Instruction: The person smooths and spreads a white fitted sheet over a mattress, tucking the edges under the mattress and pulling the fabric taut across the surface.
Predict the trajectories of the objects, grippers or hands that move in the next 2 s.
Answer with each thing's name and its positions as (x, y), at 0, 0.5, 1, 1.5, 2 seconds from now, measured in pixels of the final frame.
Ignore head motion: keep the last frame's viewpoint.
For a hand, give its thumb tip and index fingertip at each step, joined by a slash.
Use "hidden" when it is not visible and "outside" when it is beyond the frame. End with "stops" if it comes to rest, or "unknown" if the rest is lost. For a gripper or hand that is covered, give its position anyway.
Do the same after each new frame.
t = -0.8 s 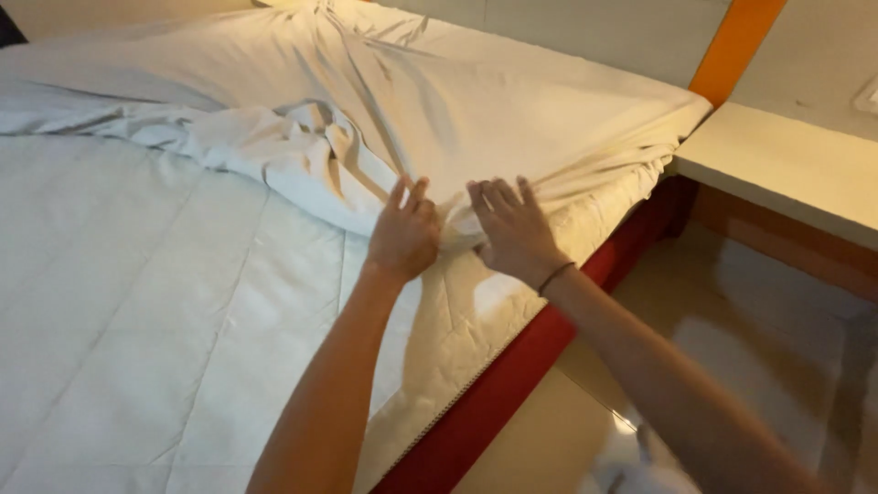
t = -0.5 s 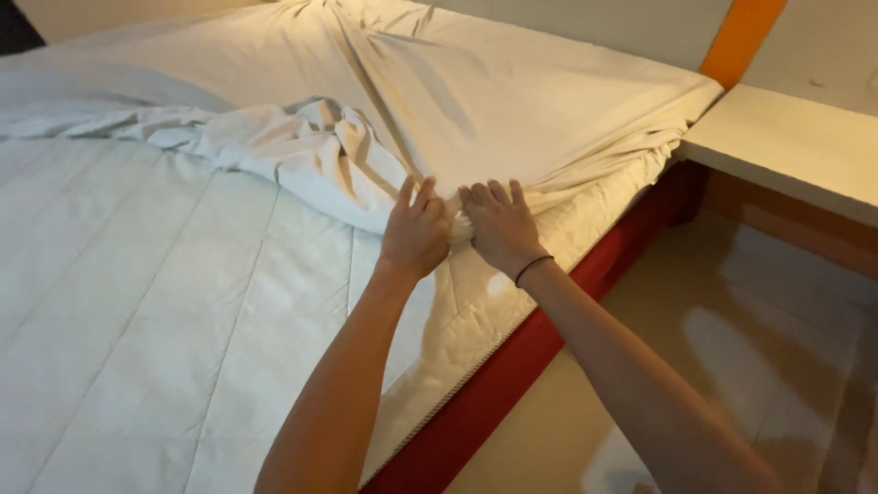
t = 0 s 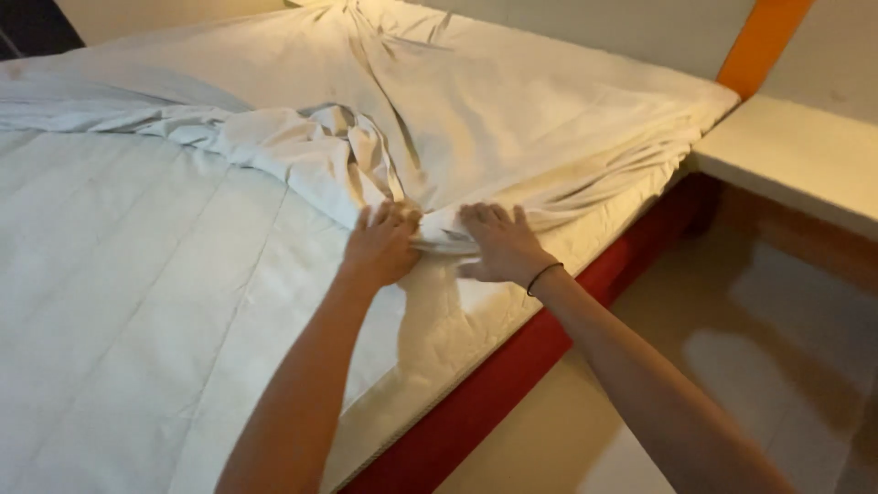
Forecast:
white fitted sheet: (418, 113) (397, 114) (399, 125) (380, 133) (385, 137)
left hand: (419, 248)/(415, 213) (394, 241)/(390, 217) (377, 276)/(373, 273) (336, 254)/(325, 244) (332, 257)/(346, 216)
right hand: (472, 260)/(469, 203) (427, 250)/(429, 225) (423, 293)/(426, 268) (368, 287)/(377, 277) (349, 311)/(354, 306)

